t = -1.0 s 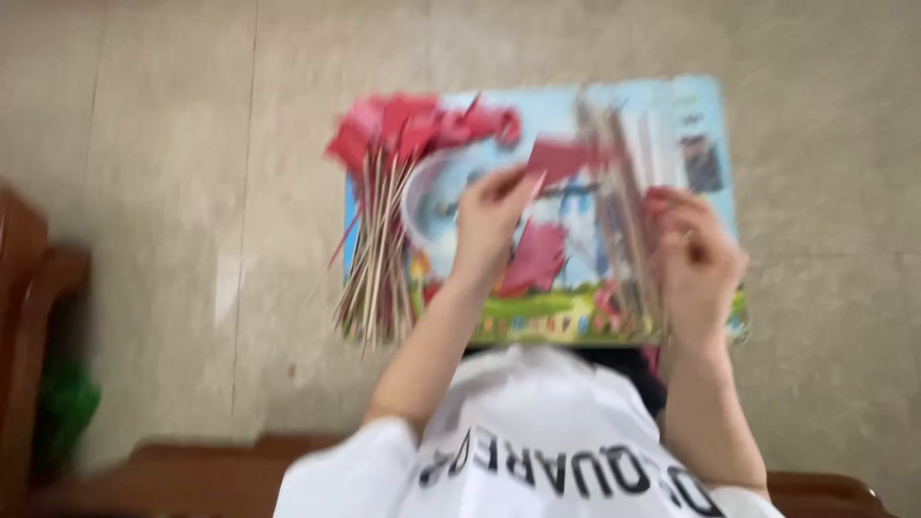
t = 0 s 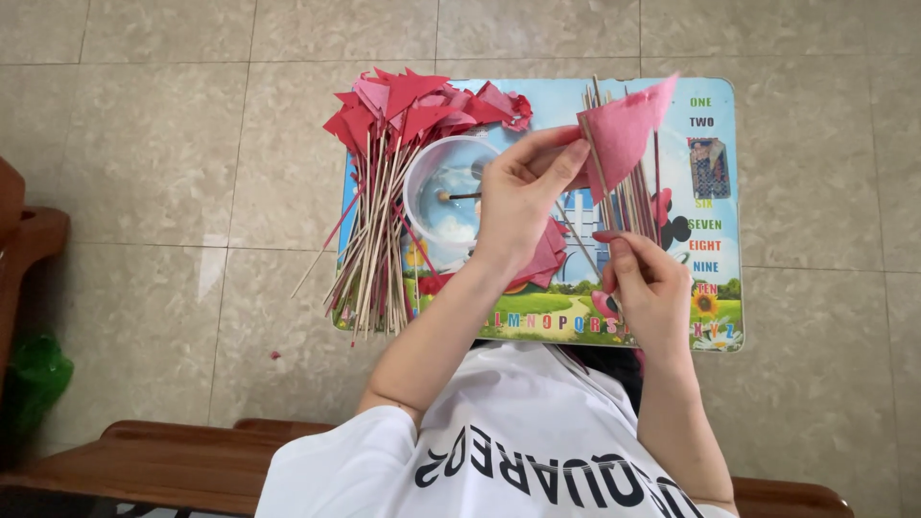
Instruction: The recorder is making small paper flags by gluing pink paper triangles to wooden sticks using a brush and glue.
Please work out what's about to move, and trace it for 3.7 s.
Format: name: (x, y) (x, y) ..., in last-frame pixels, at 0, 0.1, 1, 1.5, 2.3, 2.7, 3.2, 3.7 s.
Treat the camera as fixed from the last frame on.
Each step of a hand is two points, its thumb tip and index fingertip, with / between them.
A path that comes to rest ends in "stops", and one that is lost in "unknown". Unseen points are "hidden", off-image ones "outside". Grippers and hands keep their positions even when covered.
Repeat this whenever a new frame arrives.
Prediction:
pink paper triangle: (620, 132) (614, 134) (593, 124) (604, 135) (599, 144) (598, 145) (600, 159) (587, 180)
thin wooden stick: (609, 213) (607, 212) (601, 222) (600, 217) (597, 219) (599, 218) (602, 231) (593, 241)
left hand: (576, 152)/(582, 129) (577, 153)/(583, 128) (577, 163)/(571, 128) (578, 159)/(583, 133) (573, 163)/(574, 136) (574, 161)/(577, 141) (579, 177)/(574, 141) (562, 172)/(571, 148)
right hand: (614, 245)/(599, 238) (612, 244)/(596, 238) (613, 249)/(594, 247) (606, 244)/(588, 242) (603, 250)/(589, 245) (606, 247)/(590, 244) (602, 233)/(601, 216) (601, 243)/(591, 225)

